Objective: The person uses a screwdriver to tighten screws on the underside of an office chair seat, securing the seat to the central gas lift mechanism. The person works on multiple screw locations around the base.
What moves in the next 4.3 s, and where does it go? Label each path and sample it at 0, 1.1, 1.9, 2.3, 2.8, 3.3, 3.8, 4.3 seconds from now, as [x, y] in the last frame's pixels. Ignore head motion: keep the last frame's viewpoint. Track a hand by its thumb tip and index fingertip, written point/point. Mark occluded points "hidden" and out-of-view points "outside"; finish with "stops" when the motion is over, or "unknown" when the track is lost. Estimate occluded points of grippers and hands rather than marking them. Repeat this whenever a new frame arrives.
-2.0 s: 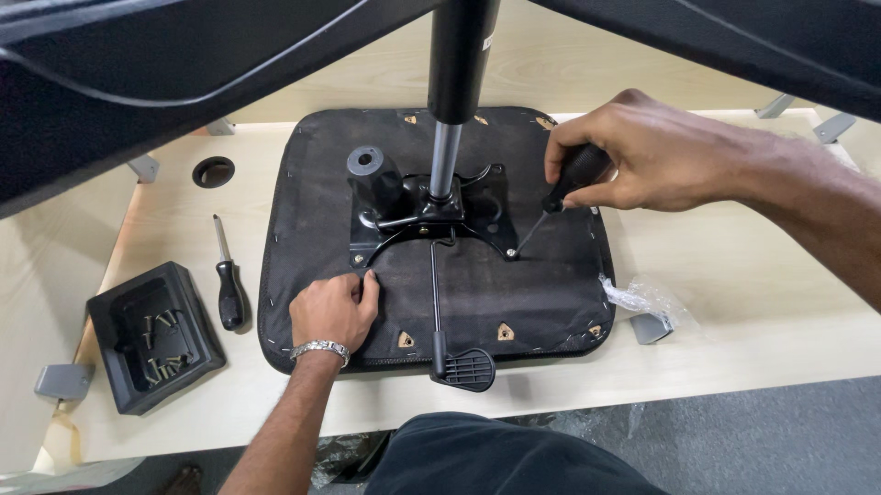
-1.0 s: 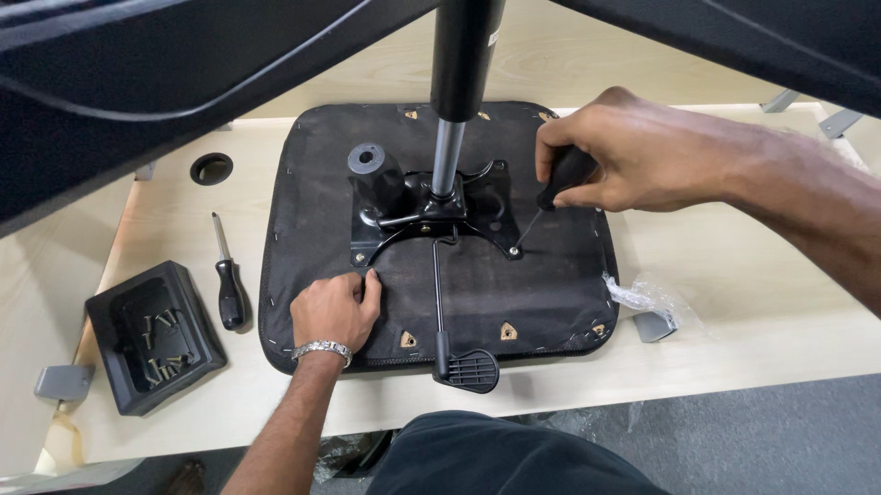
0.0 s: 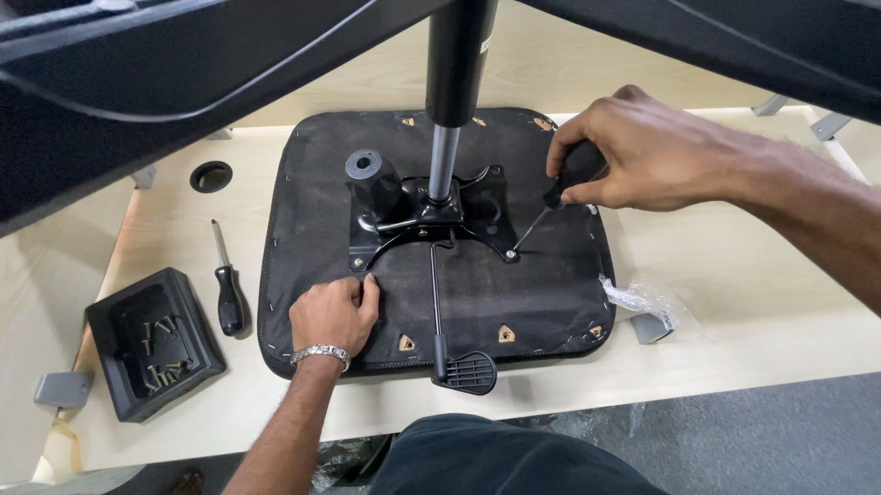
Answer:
black-handled screwdriver: [560, 190] [545, 186] [569, 178] [576, 196] [557, 198] [551, 197] stops
right hand: [568, 201]/[567, 175] [547, 197]/[558, 166] [569, 196]/[563, 163] [580, 210]/[575, 183] [564, 215]/[553, 184] [566, 214]/[555, 188] [543, 195]/[555, 173] [555, 204]/[537, 166]

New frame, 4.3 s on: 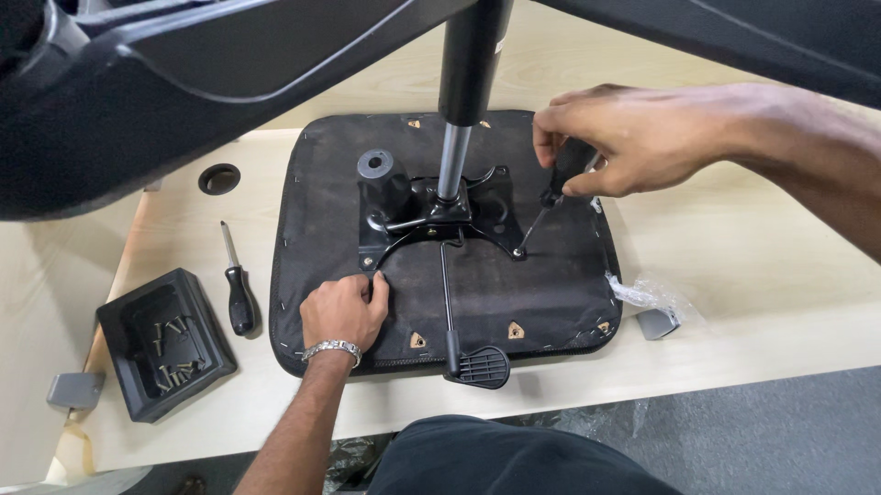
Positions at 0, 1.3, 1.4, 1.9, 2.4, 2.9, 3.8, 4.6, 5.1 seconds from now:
right hand: [567, 198]/[549, 160] [576, 193]/[570, 163] [581, 197]/[574, 163] [576, 195]/[572, 160] [577, 196]/[575, 161] [575, 198]/[573, 162] [573, 206]/[574, 170] [568, 200]/[570, 166] [573, 175]/[609, 150]

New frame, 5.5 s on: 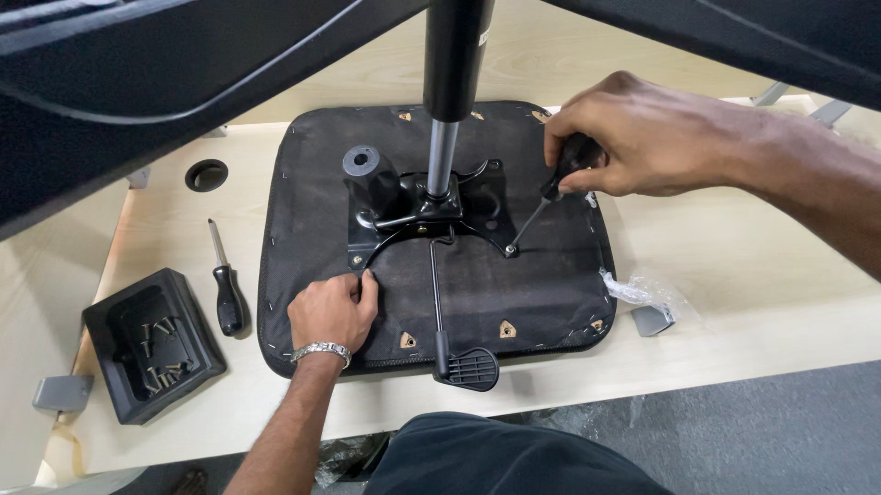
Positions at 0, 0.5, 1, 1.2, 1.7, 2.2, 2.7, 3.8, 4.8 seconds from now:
black-handled screwdriver: [555, 184] [567, 186] [568, 188] [565, 185] [557, 190] [555, 194] [559, 193] [570, 199] [580, 196]
right hand: [552, 199]/[556, 166] [570, 170]/[603, 152] [576, 198]/[591, 131] [583, 191]/[577, 151] [563, 185]/[587, 153] [577, 206]/[565, 177] [565, 210]/[563, 179] [577, 219]/[581, 195] [597, 203]/[587, 177]

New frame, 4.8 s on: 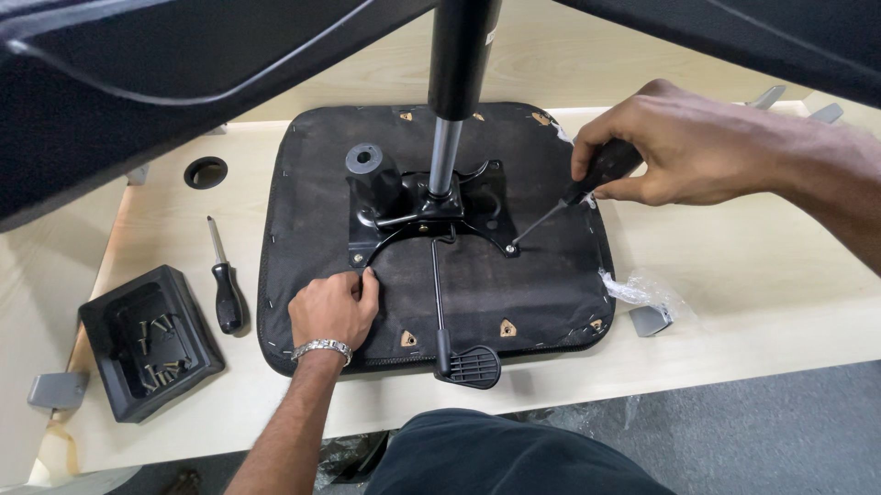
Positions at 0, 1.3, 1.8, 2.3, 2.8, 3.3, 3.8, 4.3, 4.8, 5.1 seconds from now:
black-handled screwdriver: [578, 191] [578, 196] [575, 197] [553, 187] [551, 175] [551, 183] [554, 190] [575, 186] [574, 171] [575, 182]
right hand: [595, 198]/[585, 173] [588, 209]/[582, 182] [589, 206]/[588, 182] [551, 169]/[584, 161] [563, 176]/[554, 129] [541, 167]/[578, 149] [545, 201]/[550, 168] [569, 191]/[582, 164] [574, 179]/[581, 148] [590, 194]/[583, 162]

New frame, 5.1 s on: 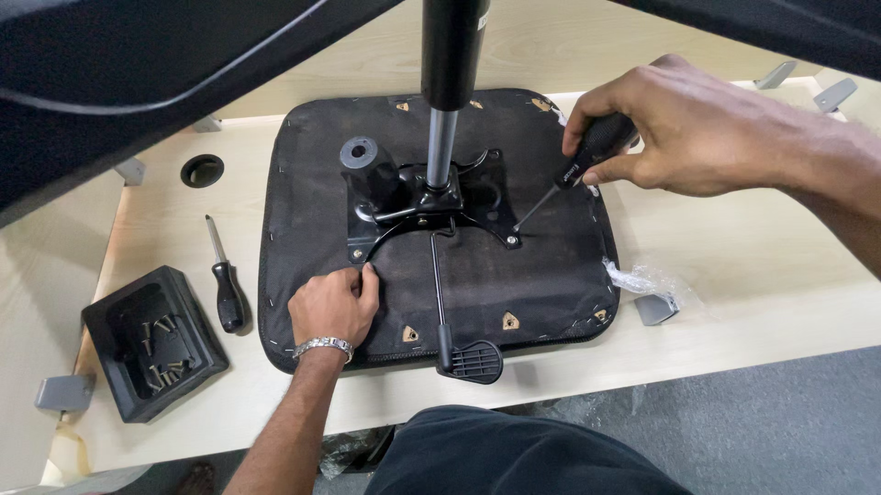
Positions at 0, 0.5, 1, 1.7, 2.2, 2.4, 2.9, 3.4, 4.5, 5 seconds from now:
black-handled screwdriver: [575, 169] [572, 174] [564, 176] [564, 176] [551, 188] [552, 184] [542, 186] [528, 183] [540, 174] [551, 181]
right hand: [591, 181]/[583, 148] [573, 188]/[578, 147] [570, 186]/[581, 151] [561, 173]/[587, 142] [550, 189]/[569, 156] [545, 171]/[589, 156] [530, 192]/[540, 171] [508, 159]/[537, 152] [531, 161]/[565, 134] [569, 192]/[561, 168]

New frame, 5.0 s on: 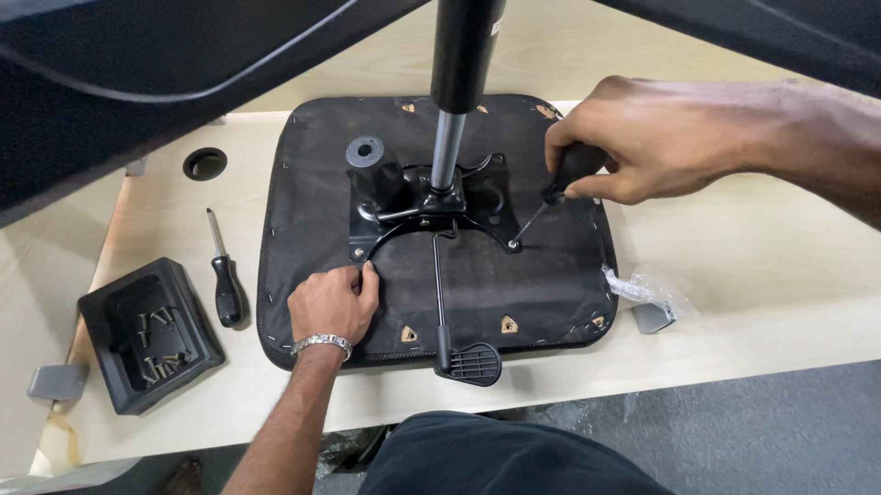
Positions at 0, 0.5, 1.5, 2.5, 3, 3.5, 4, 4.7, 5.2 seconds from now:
right hand: [576, 197]/[569, 173] [573, 190]/[575, 166] [578, 196]/[567, 134] [565, 158]/[621, 162] [568, 188]/[569, 155] [584, 188]/[579, 162] [588, 195]/[571, 171] [584, 190]/[568, 166] [568, 187]/[554, 164]

